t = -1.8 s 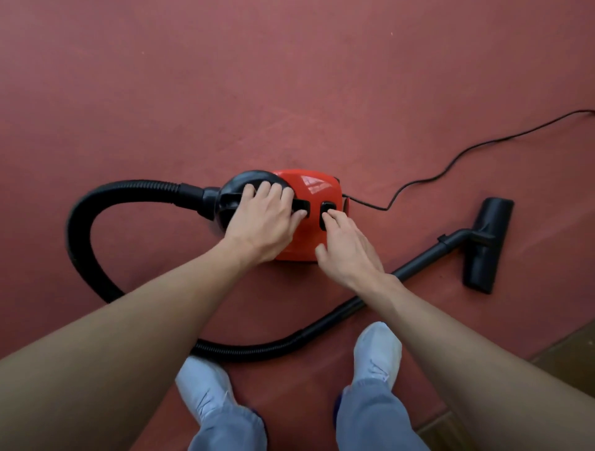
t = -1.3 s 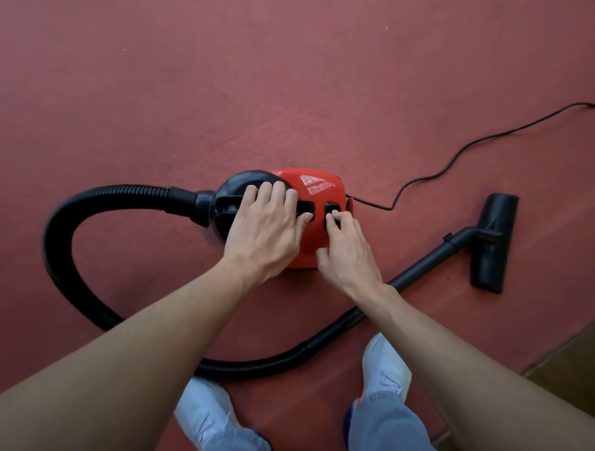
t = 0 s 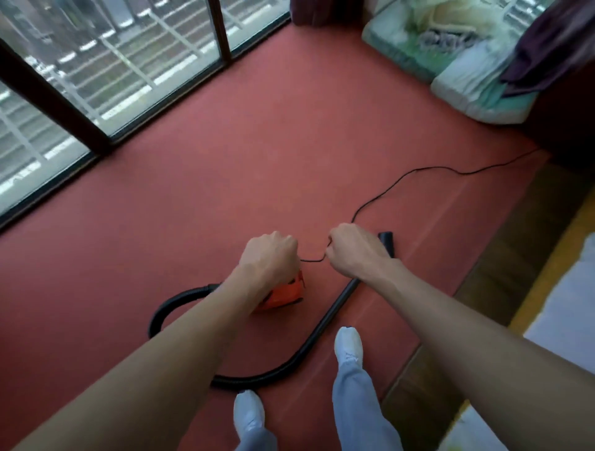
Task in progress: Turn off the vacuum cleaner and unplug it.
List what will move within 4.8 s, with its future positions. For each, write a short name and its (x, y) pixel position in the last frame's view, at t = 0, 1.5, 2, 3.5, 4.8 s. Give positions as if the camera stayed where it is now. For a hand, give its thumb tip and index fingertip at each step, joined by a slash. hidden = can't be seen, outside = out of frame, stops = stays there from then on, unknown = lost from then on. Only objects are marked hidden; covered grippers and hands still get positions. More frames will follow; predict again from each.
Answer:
right hand: (332, 242)/(337, 242) outside outside outside unknown

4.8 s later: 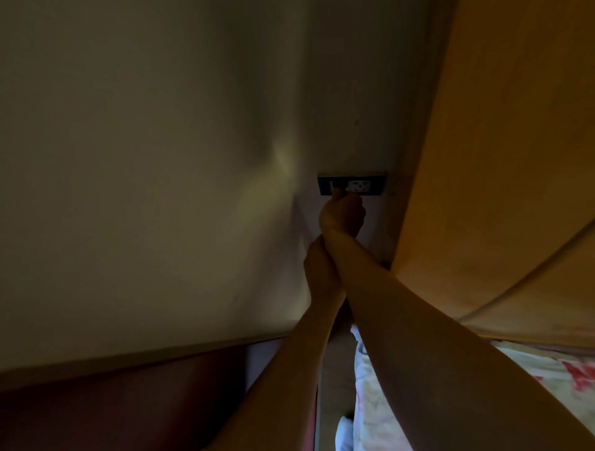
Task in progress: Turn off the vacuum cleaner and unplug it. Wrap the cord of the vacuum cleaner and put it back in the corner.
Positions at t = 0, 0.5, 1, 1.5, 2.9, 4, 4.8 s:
black power cord with plug: hidden hidden (339, 282) outside outside hidden outside

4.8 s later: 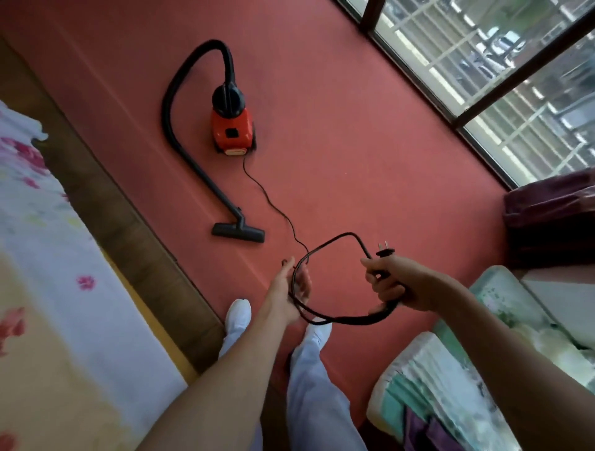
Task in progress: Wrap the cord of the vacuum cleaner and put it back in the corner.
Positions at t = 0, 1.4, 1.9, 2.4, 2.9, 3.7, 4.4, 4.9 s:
black power cord with plug: (335, 284) (190, 125) (229, 104) (328, 70) (303, 110) (189, 150) (198, 124) (205, 118)
left hand: (298, 256)/(307, 267) (146, 69)/(142, 113) (190, 126)/(185, 134) (308, 112)/(318, 136) (257, 124)/(261, 127) (165, 134)/(175, 149) (164, 115)/(174, 128) (207, 101)/(217, 116)
right hand: (360, 261)/(376, 272) (237, 140)/(239, 149) (259, 62)/(262, 70) (339, 36)/(348, 36) (337, 79)/(338, 79) (210, 140)/(211, 140) (220, 110)/(221, 117) (233, 108)/(236, 111)

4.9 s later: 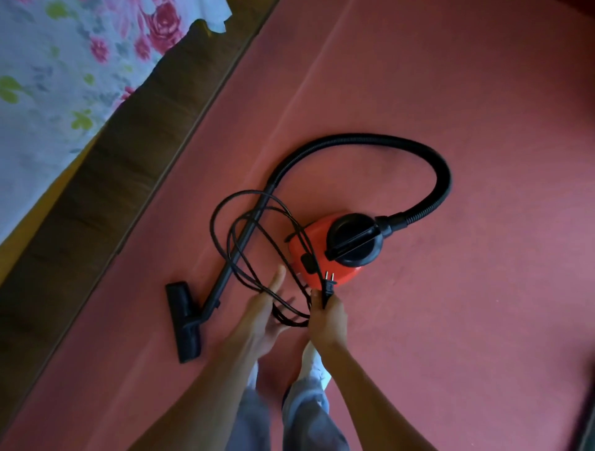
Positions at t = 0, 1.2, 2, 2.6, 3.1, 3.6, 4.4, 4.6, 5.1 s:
red canister vacuum cleaner: (335, 248) (335, 248) (335, 247) (320, 254) (251, 303) (248, 305) (249, 310) (246, 323) outside
black power cord with plug: (268, 259) (270, 208) (358, 217) (356, 228) (282, 271) (272, 274) (268, 284) (258, 294) outside
black vacuum hose and wand with floor nozzle: (251, 226) (251, 226) (251, 226) (251, 226) (251, 226) (236, 229) (217, 237) (196, 252) (127, 414)
left hand: (286, 265)/(286, 275) (293, 211)/(294, 223) (354, 243)/(355, 242) (355, 248)/(341, 248) (268, 304)/(258, 291) (265, 302)/(263, 299) (267, 307)/(262, 308) (262, 322)/(258, 320) outside
right hand: (319, 290)/(313, 303) (293, 237)/(282, 241) (382, 235)/(377, 226) (378, 242)/(367, 242) (315, 200)/(316, 201) (236, 245)/(225, 240) (220, 256)/(207, 248) (202, 266)/(188, 267) outside

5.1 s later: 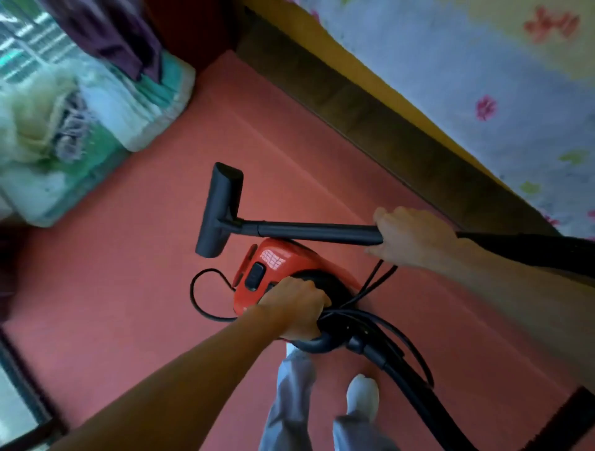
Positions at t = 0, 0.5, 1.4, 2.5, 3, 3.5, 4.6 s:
red canister vacuum cleaner: (293, 284) outside outside outside outside outside outside
black power cord with plug: (353, 312) (201, 422) outside outside outside outside outside
black vacuum hose and wand with floor nozzle: (377, 235) (200, 297) outside outside outside outside outside
left hand: (323, 324)/(319, 316) outside outside outside outside outside outside
right hand: (365, 246)/(380, 226) (185, 320)/(193, 292) outside outside outside outside outside

